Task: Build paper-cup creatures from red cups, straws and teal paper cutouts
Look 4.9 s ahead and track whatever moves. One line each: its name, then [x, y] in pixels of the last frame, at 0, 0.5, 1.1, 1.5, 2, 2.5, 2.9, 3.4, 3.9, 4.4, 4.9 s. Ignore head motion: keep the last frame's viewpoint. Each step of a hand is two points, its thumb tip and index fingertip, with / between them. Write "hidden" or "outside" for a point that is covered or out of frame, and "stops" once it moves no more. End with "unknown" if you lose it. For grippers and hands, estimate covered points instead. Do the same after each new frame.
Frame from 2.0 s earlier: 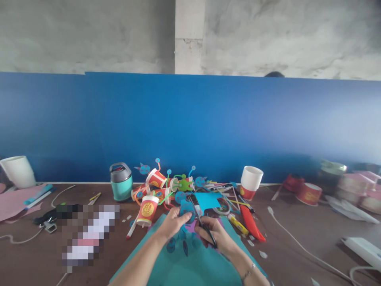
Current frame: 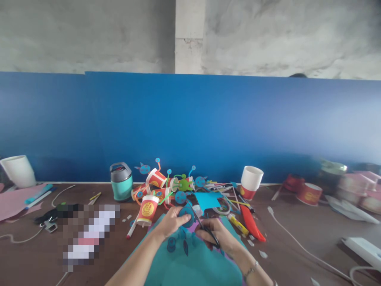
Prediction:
round teal paper face cutout: [186, 214] [187, 211] [188, 215] [187, 217] [186, 220] [187, 218] [186, 221] [186, 227] [189, 225] [187, 220] [187, 220]
left hand: [194, 216]/[192, 221] [193, 208]/[192, 216] [195, 212]/[191, 221] [195, 216]/[193, 222] [194, 220]/[191, 225] [193, 214]/[192, 221] [193, 218]/[190, 224] [193, 225]/[187, 230] [194, 222]/[193, 224] [191, 215]/[189, 220] [191, 215]/[190, 221]

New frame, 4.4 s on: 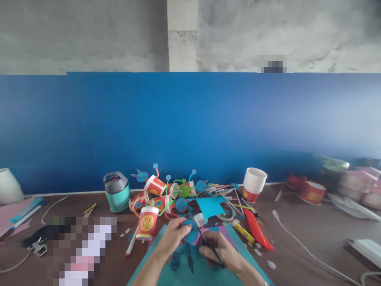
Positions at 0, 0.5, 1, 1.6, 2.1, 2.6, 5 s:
black-handled scissors: [205, 241] [206, 242] [206, 243] [209, 240] [205, 250] [203, 254] [207, 249]
round teal paper face cutout: [190, 231] [190, 232] [190, 232] [189, 222] [177, 229] [176, 231] hidden
red paper cup with straw arms: [146, 222] [146, 222] [146, 222] [146, 222] [146, 222] [146, 222] [174, 249]
left hand: [194, 226]/[192, 231] [194, 226]/[193, 232] [194, 226]/[193, 231] [190, 218]/[187, 221] [178, 230]/[174, 232] [179, 233]/[176, 234] [174, 216]/[172, 215]
right hand: [198, 249]/[201, 251] [198, 248]/[201, 251] [197, 247]/[202, 252] [203, 242]/[203, 239] [211, 258]/[200, 232] [211, 259]/[203, 240] [225, 218]/[222, 219]

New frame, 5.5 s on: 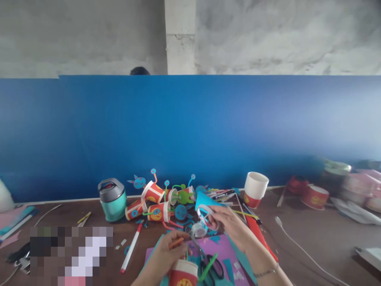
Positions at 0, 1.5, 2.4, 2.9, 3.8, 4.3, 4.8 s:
red paper cup with straw arms: [183, 276] [190, 273] [189, 275] [187, 276] [187, 280] stops
thin white tape roll: [206, 215] [196, 215] [189, 219] [208, 207] [222, 220] stops
left hand: [189, 246]/[189, 239] [187, 230]/[190, 230] [184, 227]/[187, 232] [168, 219]/[171, 220] [187, 226]/[190, 232] [185, 229]/[161, 200] [188, 255]/[180, 223]
right hand: [209, 213]/[211, 222] [193, 225]/[186, 224] [192, 227]/[182, 224] [204, 216]/[196, 209] [193, 227]/[192, 227] [196, 230]/[196, 236] [196, 248]/[193, 252]

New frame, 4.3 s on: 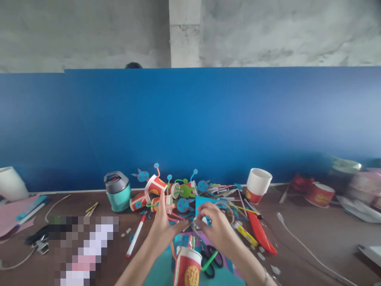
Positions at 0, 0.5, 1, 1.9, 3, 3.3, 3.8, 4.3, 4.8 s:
red paper cup with straw arms: [188, 268] [189, 269] [189, 270] [190, 261] [198, 264] [199, 260] [198, 258] [187, 239] [186, 236]
left hand: [186, 220]/[164, 193] [189, 245]/[182, 216] [190, 247]/[190, 220] [191, 226]/[183, 207] [196, 227]/[188, 233] [196, 228]/[190, 233] [195, 229]/[188, 230] [186, 221]/[188, 227] [186, 225]/[191, 226]
right hand: [198, 222]/[197, 228] [197, 239]/[194, 242] [198, 241]/[195, 245] [196, 223]/[191, 217] [191, 222]/[196, 234] [191, 218]/[196, 229] [194, 213]/[193, 225] [192, 222]/[192, 229] [193, 223]/[192, 232]

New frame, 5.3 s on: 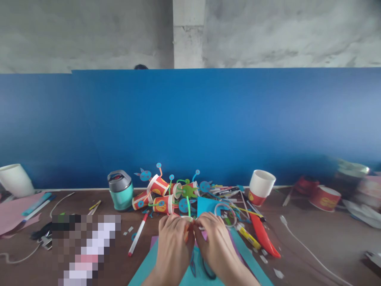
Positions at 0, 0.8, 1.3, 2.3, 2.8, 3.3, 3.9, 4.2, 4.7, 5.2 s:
round teal paper face cutout: hidden hidden [184, 256] [184, 256] [184, 257] [196, 223] [195, 226] [195, 226] [191, 220] [192, 220]
red paper cup with straw arms: [189, 237] [189, 237] [186, 234] [172, 224] [176, 232] [184, 247] [195, 268] [195, 269] [194, 263] [194, 262]
left hand: [189, 227]/[193, 229] [188, 224]/[192, 225] [186, 215]/[185, 219] [172, 205]/[171, 203] [177, 210]/[174, 210] unknown
right hand: [196, 224]/[195, 233] [196, 224]/[194, 232] [206, 214]/[205, 222] [190, 259]/[188, 248] [194, 263]/[185, 237] [200, 217]/[196, 211] [199, 218]/[191, 217] [199, 219]/[191, 218] [197, 226]/[190, 215] [195, 225]/[190, 217]

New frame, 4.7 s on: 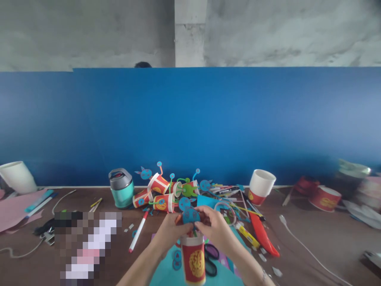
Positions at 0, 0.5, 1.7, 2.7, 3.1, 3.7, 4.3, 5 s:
round teal paper face cutout: [191, 218] [192, 218] [187, 215] [165, 221] [160, 224] [152, 229] stops
red paper cup with straw arms: [193, 259] [194, 259] [190, 254] [171, 257] [170, 260] [162, 262] stops
thin white tape roll: [225, 213] [225, 213] [225, 213] [225, 213] [225, 213] [220, 211] [203, 210] [198, 212]
small teal paper ear cutout: hidden hidden hidden [193, 263] [193, 220] [189, 218] hidden hidden
left hand: [195, 226]/[193, 230] [196, 228]/[193, 228] [192, 219]/[191, 218] [169, 223]/[169, 213] [190, 221]/[189, 209] [188, 218]/[192, 219] [192, 232]/[199, 210] [190, 218]/[192, 220]
right hand: [197, 224]/[190, 213] [195, 223]/[190, 215] [199, 215]/[195, 206] [200, 259]/[191, 255] [193, 218]/[195, 221] [218, 217]/[215, 220] [198, 212]/[198, 217] [196, 220]/[192, 225]

